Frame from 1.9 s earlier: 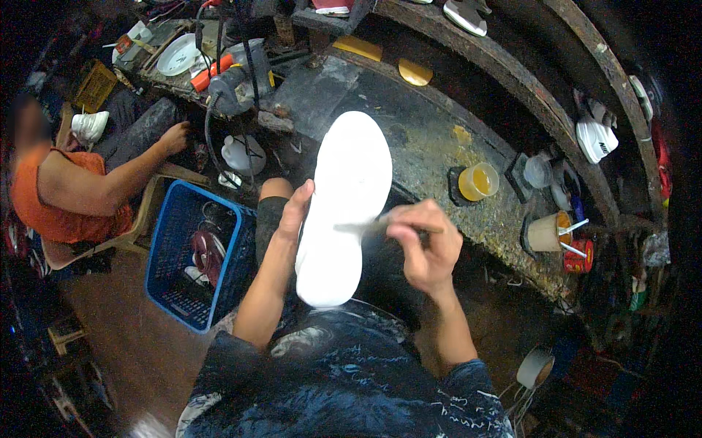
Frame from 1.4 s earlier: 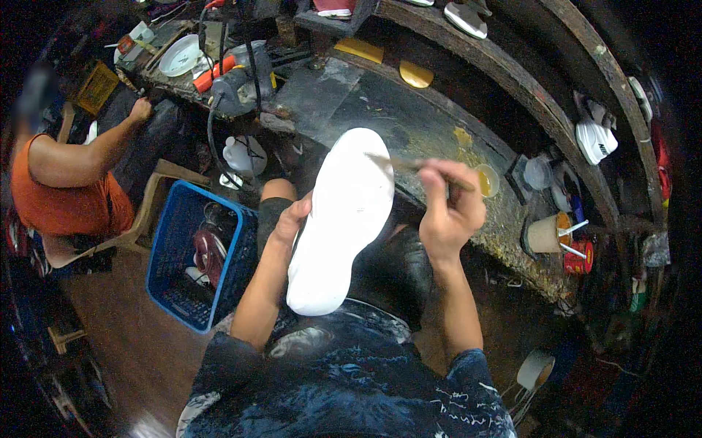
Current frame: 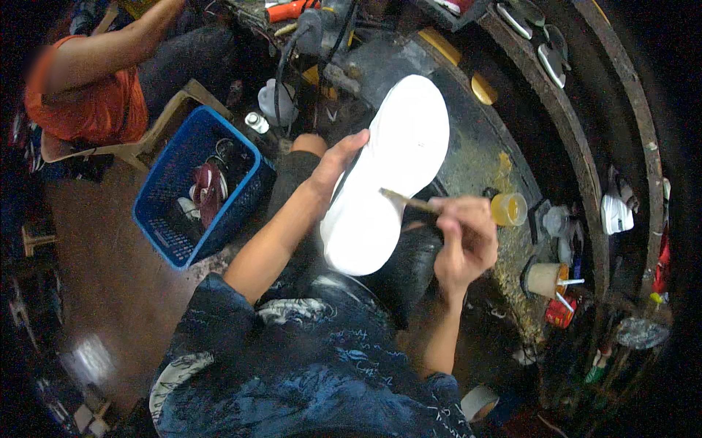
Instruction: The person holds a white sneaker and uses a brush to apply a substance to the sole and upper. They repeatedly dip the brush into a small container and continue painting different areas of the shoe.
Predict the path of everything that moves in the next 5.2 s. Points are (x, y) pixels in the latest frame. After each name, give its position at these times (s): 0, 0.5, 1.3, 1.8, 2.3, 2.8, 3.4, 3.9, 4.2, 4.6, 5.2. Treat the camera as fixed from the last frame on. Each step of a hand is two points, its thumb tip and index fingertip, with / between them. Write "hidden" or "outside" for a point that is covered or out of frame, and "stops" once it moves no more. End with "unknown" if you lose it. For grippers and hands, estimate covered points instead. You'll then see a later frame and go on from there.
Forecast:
white Nike sneaker: (386, 175) (378, 173) (391, 182) (380, 174) (389, 171) (393, 170) (383, 174) (385, 173) (384, 180) (390, 185) (395, 196)
flat wooden glue brush: (423, 205) (420, 213) (436, 239) (532, 218) (546, 244) (467, 252) (433, 235) (424, 261) (420, 242) (422, 243) (446, 232)
left hand: (364, 132)/(391, 144) (356, 127)/(389, 136) (379, 130)/(406, 140) (360, 128)/(383, 138) (369, 122)/(393, 132) (374, 116)/(399, 125) (365, 124)/(388, 131) (364, 125)/(389, 133) (355, 136)/(387, 142) (364, 145)/(392, 149) (379, 167)/(398, 147)
right hand: (443, 215)/(455, 210) (428, 231)/(443, 224) (438, 243)/(449, 237) (547, 223)/(549, 223) (547, 244)/(546, 242) (489, 247)/(483, 240) (440, 237)/(446, 232) (438, 254)/(447, 250) (433, 253)/(439, 246) (434, 260)/(434, 243) (443, 246)/(458, 240)

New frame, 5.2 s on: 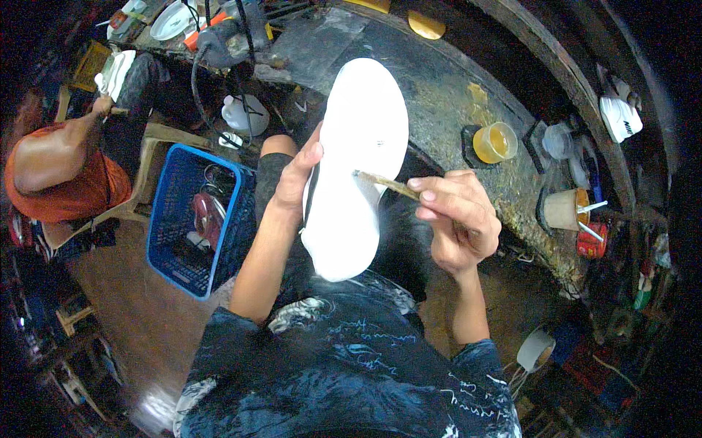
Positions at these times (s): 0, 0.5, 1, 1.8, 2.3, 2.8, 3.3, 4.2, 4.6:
white Nike sneaker: (353, 170) (357, 161) (355, 164) (348, 178) (323, 160) (390, 69) (551, 57) (576, 31) (568, 22)
flat wooden glue brush: (408, 192) (417, 204) (420, 170) (413, 133) (481, 139) (570, 235) (626, 204) (604, 89) (600, 85)
left hand: (316, 147)/(345, 117) (323, 148)/(341, 109) (314, 156)/(343, 120) (307, 186)/(346, 136) (278, 159)/(313, 122) (354, 17)/(406, 35) (532, 0)/(570, 30) outside (572, 41)/(543, 5)
right hand: (412, 209)/(422, 198) (417, 206)/(430, 198) (438, 167)/(448, 160) (434, 144)/(450, 137) (494, 153)/(506, 149) (575, 267)/(577, 244) (564, 187)/(617, 204) (558, 41)/(600, 82) (558, 45)/(593, 76)

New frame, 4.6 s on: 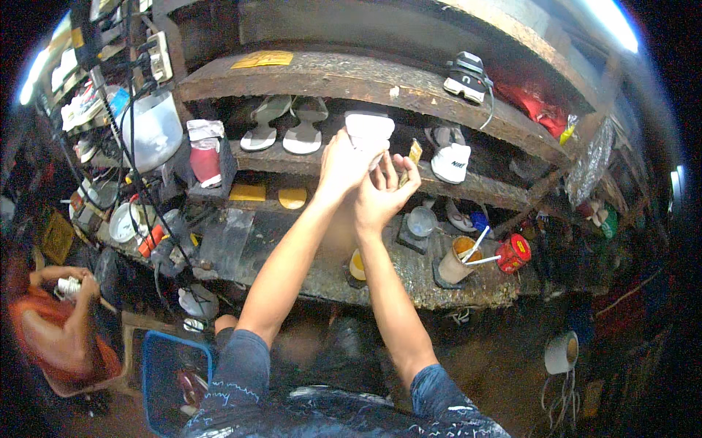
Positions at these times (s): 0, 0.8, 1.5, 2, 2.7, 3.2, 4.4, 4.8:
white Nike sneaker: (369, 134) (355, 135) (362, 138) (366, 139) (354, 136) (358, 133) (376, 139) (376, 136)
flat wooden glue brush: (410, 162) (427, 179) (419, 174) (423, 174) (411, 140) (416, 138) (426, 191) (484, 279)
left hand: (378, 146)/(353, 131) (363, 139)/(339, 133) (374, 144)/(340, 127) (385, 146)/(343, 126) (369, 143)/(334, 129) (374, 141)/(336, 127) (395, 151)/(342, 122) (448, 197)/(432, 157)
right hand: (364, 165)/(404, 160) (378, 188)/(420, 179) (379, 182)/(412, 171) (382, 183)/(415, 172) (366, 157)/(403, 137) (375, 151)/(408, 134) (406, 196)/(419, 189) (477, 292)/(483, 280)

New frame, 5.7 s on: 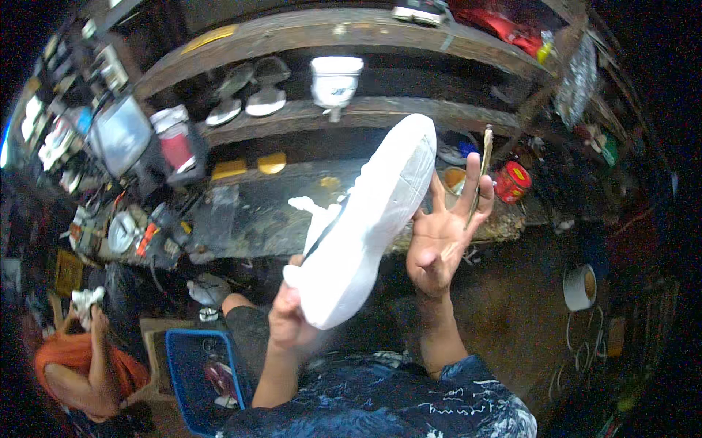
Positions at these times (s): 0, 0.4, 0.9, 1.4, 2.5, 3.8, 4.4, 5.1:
white Nike sneaker: (362, 224) (260, 264) (255, 293) (252, 292) (275, 281) (267, 273) stops
flat wooden glue brush: (479, 186) (337, 164) (372, 189) (373, 189) (400, 203) (299, 274) (301, 276) (301, 281)
left hand: (294, 294)/(303, 255) (208, 344)/(156, 287) (223, 317)/(262, 283) (216, 308)/(254, 279) (236, 293)/(271, 273) (233, 278)/(252, 258) (238, 283)/(243, 258) (235, 279)/(241, 257)
right hand: (424, 262)/(489, 176) (249, 314)/(365, 158) (369, 192)/(368, 184) (374, 183)/(382, 191) (412, 192)/(402, 193) (305, 267)/(302, 261) (305, 269)/(303, 264) (300, 277)/(301, 270)

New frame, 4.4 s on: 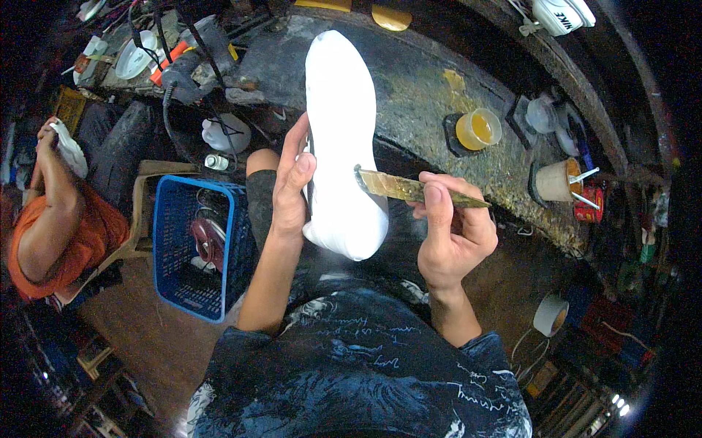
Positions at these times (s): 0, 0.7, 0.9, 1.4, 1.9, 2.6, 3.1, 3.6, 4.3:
flat wooden glue brush: (419, 191) (421, 200) (421, 202) (421, 211) (421, 219) (422, 225) (422, 230) (424, 238) (429, 246)
left hand: (309, 157)/(313, 117) (310, 151)/(310, 114) (309, 149)/(308, 112) (313, 152)/(305, 110) (311, 151)/(304, 111) (311, 145)/(305, 110) (309, 138)/(305, 108) stops
right hand: (431, 185)/(430, 175) (420, 193)/(429, 185) (420, 196)/(431, 187) (418, 203)/(431, 195) (422, 213)/(428, 205) (412, 220)/(428, 211) (412, 227)/(428, 216) (411, 236)/(430, 226) (414, 241)/(433, 230)

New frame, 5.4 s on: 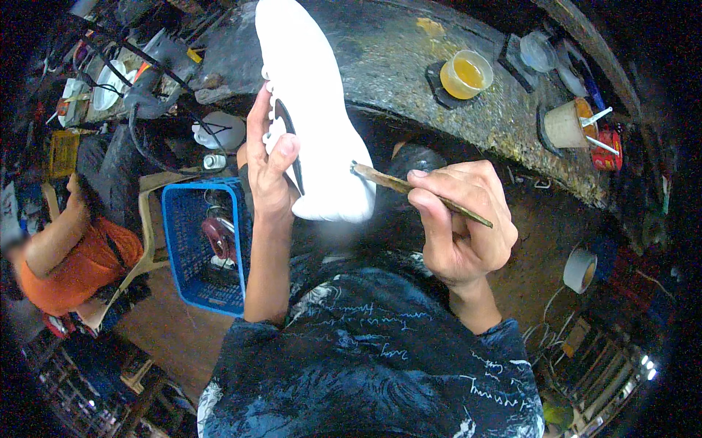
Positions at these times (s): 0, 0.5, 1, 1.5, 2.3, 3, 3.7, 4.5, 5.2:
white Nike sneaker: (315, 113) (328, 127) (339, 140) (334, 132) (326, 130) (322, 132) (284, 128) (268, 119) (279, 130)
flat wooden glue brush: (420, 194) (431, 164) (418, 145) (407, 147) (382, 174) (331, 203) (496, 69) (518, 100) (349, 94)
left hand: (290, 139)/(270, 87) (284, 144)/(300, 102) (282, 137)/(335, 127) (289, 137)/(309, 103) (274, 129)/(313, 106) (275, 132)/(313, 122) (199, 160)/(261, 108) (256, 183)/(247, 103) (316, 195)/(245, 106)
right hand: (402, 191)/(423, 174) (431, 161)/(439, 150) (421, 136)/(421, 130) (421, 140)/(413, 135) (406, 146)/(388, 148) (351, 210)/(347, 203) (511, 63)/(509, 64) (536, 97)/(523, 91) (368, 77)/(358, 73)

